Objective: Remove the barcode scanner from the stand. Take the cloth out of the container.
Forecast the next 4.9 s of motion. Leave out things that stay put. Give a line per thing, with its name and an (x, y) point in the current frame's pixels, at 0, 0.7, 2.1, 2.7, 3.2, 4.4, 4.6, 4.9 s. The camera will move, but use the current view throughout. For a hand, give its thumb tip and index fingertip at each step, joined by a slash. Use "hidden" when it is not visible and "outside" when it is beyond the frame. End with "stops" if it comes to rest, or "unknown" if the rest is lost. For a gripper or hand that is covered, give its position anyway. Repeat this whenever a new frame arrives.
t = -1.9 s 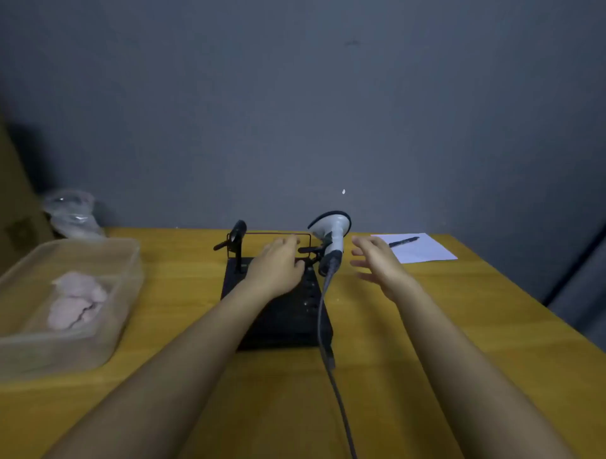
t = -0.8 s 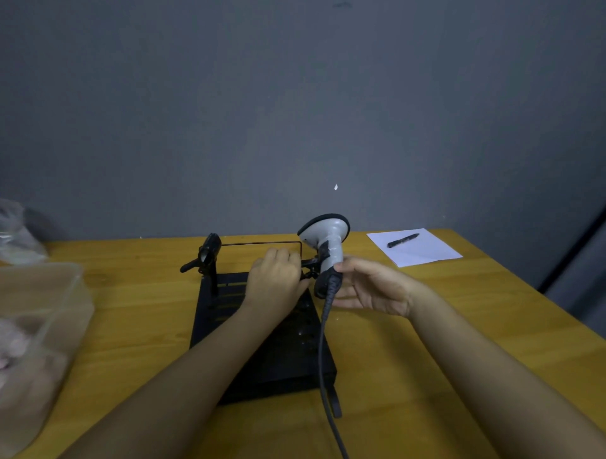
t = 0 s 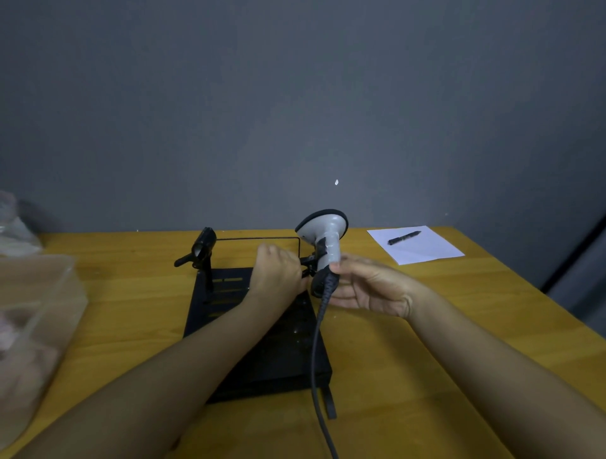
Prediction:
gray and black corded barcode scanner: (327, 244) (327, 245) (263, 382) outside outside outside outside outside
pink cloth: (13, 348) (13, 348) (13, 348) (13, 348) (13, 348) (8, 351) outside outside
left hand: (307, 284)/(282, 273) (303, 287)/(283, 287) (215, 370)/(242, 312) outside/(170, 415) (112, 428)/(153, 350) outside outside outside
right hand: (329, 268)/(314, 261) (330, 273)/(319, 262) outside/(252, 366) outside/(164, 437) outside/(160, 434) outside/(16, 318) outside/(28, 299) outside/(23, 298)

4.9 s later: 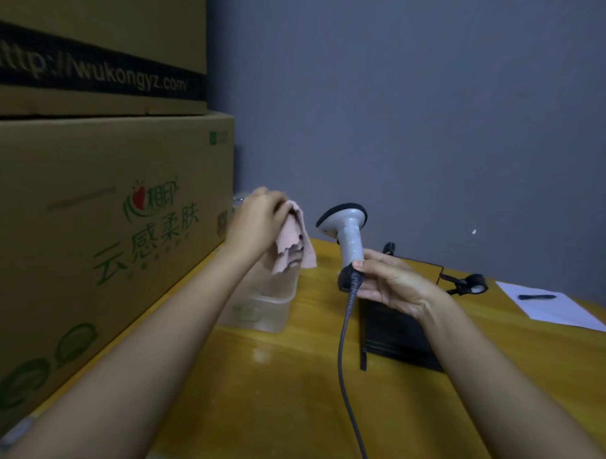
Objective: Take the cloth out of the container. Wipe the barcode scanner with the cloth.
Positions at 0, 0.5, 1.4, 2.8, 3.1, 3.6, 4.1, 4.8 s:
gray and black corded barcode scanner: (348, 238) (419, 278) (433, 370) (427, 349) (400, 338) (397, 337) (347, 337) (368, 345)
pink cloth: (293, 240) (352, 339) (350, 344) (344, 322) (351, 354) (364, 423) (364, 423) (398, 412)
left hand: (286, 199)/(285, 205) (360, 246)/(366, 249) (391, 378)/(408, 353) (381, 381)/(401, 321) (389, 371)/(414, 342) (402, 331)/(400, 353) (360, 340)/(361, 344) (383, 355)/(386, 359)
right hand: (354, 266)/(341, 254) (432, 314)/(413, 306) (458, 368)/(440, 364) (438, 360)/(433, 376) (440, 361)/(437, 375) (436, 376)/(439, 369) (402, 384)/(394, 381) (391, 355)/(387, 365)

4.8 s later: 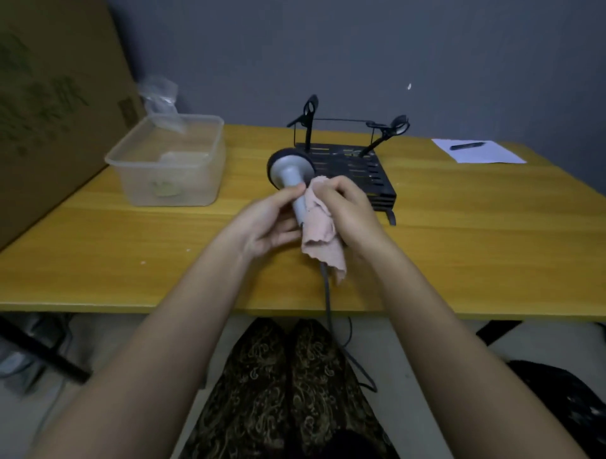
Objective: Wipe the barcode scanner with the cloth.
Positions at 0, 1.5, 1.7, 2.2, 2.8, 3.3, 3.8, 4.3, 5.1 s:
gray and black corded barcode scanner: (294, 183) (311, 141) (306, 135) (319, 136) (311, 133) (301, 126) (300, 127) (303, 125) (301, 120)
pink cloth: (321, 227) (360, 184) (335, 185) (342, 158) (333, 177) (334, 166) (340, 192) (336, 196) (330, 175)
left hand: (308, 187)/(315, 195) (323, 148)/(332, 156) (324, 141)/(332, 153) (331, 159)/(346, 157) (322, 152)/(337, 157) (311, 138)/(327, 143) (310, 134)/(324, 144) (327, 128)/(322, 150) (323, 135)/(324, 146)
right hand: (314, 182)/(312, 194) (358, 157)/(355, 168) (329, 185)/(330, 171) (354, 122)/(350, 114) (336, 141)/(325, 127) (333, 140)/(321, 133) (339, 167)/(326, 163) (321, 183)/(340, 150) (338, 170)/(335, 141)

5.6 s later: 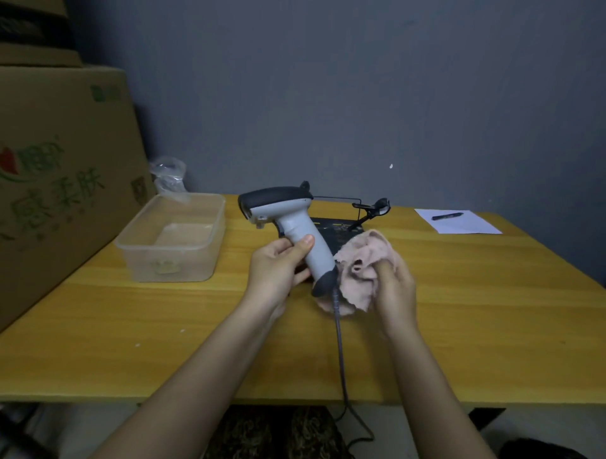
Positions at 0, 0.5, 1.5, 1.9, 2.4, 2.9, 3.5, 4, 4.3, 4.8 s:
pink cloth: (360, 268) (316, 297) (329, 247) (352, 284) (320, 281) (305, 267) (297, 282) (315, 292) (310, 295) (312, 309)
left hand: (311, 237)/(313, 240) (307, 240)/(308, 245) (311, 247)/(321, 246) (307, 234)/(317, 234) (305, 241)/(307, 247) (306, 225)/(322, 243) (292, 234)/(312, 234) (301, 239)/(312, 242) (288, 242)/(298, 244) (288, 238)/(299, 243)
right hand: (371, 255)/(368, 237) (331, 268)/(323, 248) (330, 238)/(313, 224) (351, 256)/(337, 238) (309, 270)/(323, 235) (306, 256)/(305, 226) (293, 245)/(288, 253) (310, 271)/(308, 278) (299, 277)/(299, 283) (305, 299)/(302, 295)

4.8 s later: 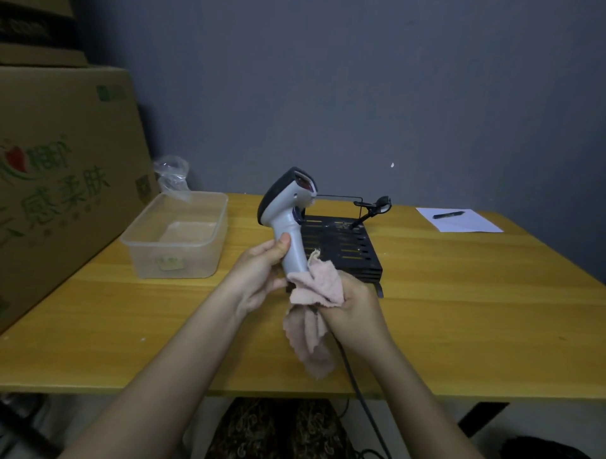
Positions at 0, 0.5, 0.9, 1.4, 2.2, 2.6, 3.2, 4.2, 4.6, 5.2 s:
gray and black corded barcode scanner: (287, 221) (280, 227) (292, 240) (292, 241) (302, 239) (295, 242) (296, 239) (298, 236) (300, 236) (290, 235)
pink cloth: (313, 303) (334, 270) (309, 201) (315, 205) (336, 210) (348, 208) (354, 208) (367, 229) (369, 253) (366, 265)
left hand: (290, 234)/(301, 239) (298, 247)/(296, 240) (305, 258)/(306, 241) (307, 257)/(303, 237) (317, 261)/(313, 239) (309, 261)/(304, 242) (307, 258)/(304, 237) (309, 253)/(302, 228) (308, 251)/(291, 223) (300, 253)/(298, 226)
right hand: (307, 293)/(304, 290) (337, 261)/(326, 252) (317, 212)/(320, 185) (324, 216)/(320, 200) (326, 213)/(332, 201) (353, 221)/(343, 214) (356, 226)/(343, 219) (359, 222)/(340, 210) (360, 233)/(339, 214) (369, 225)/(349, 221)

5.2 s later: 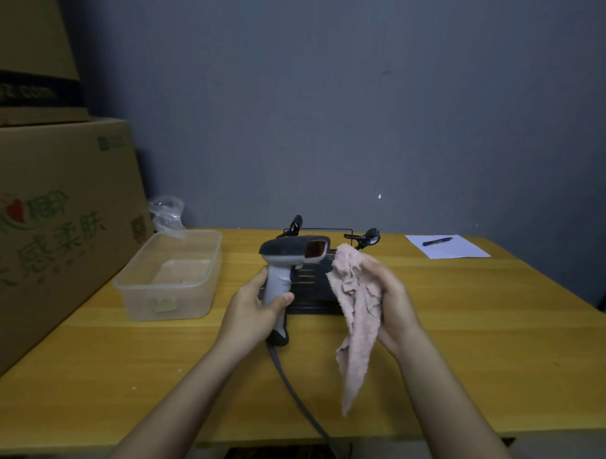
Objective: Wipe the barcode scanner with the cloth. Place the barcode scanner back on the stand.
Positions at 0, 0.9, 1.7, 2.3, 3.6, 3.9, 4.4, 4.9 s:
gray and black corded barcode scanner: (282, 274) (286, 283) (310, 265) (356, 236) (382, 211) (373, 216) (366, 224) (370, 223)
pink cloth: (357, 301) (342, 258) (376, 404) (453, 339) (405, 277) (399, 281) (409, 292) (421, 283)
left hand: (292, 291)/(289, 265) (298, 301)/(294, 281) (330, 283)/(314, 272) (378, 249)/(357, 247) (357, 249)/(347, 249) (356, 250)/(347, 255) (355, 250)/(345, 255) (353, 244)/(337, 234)
right hand: (357, 263)/(338, 258) (333, 254)/(340, 247) (310, 326)/(322, 318) (363, 294)/(390, 295) (384, 232)/(385, 245) (375, 237)/(376, 250) (365, 243)/(376, 262) (388, 226)/(398, 239)

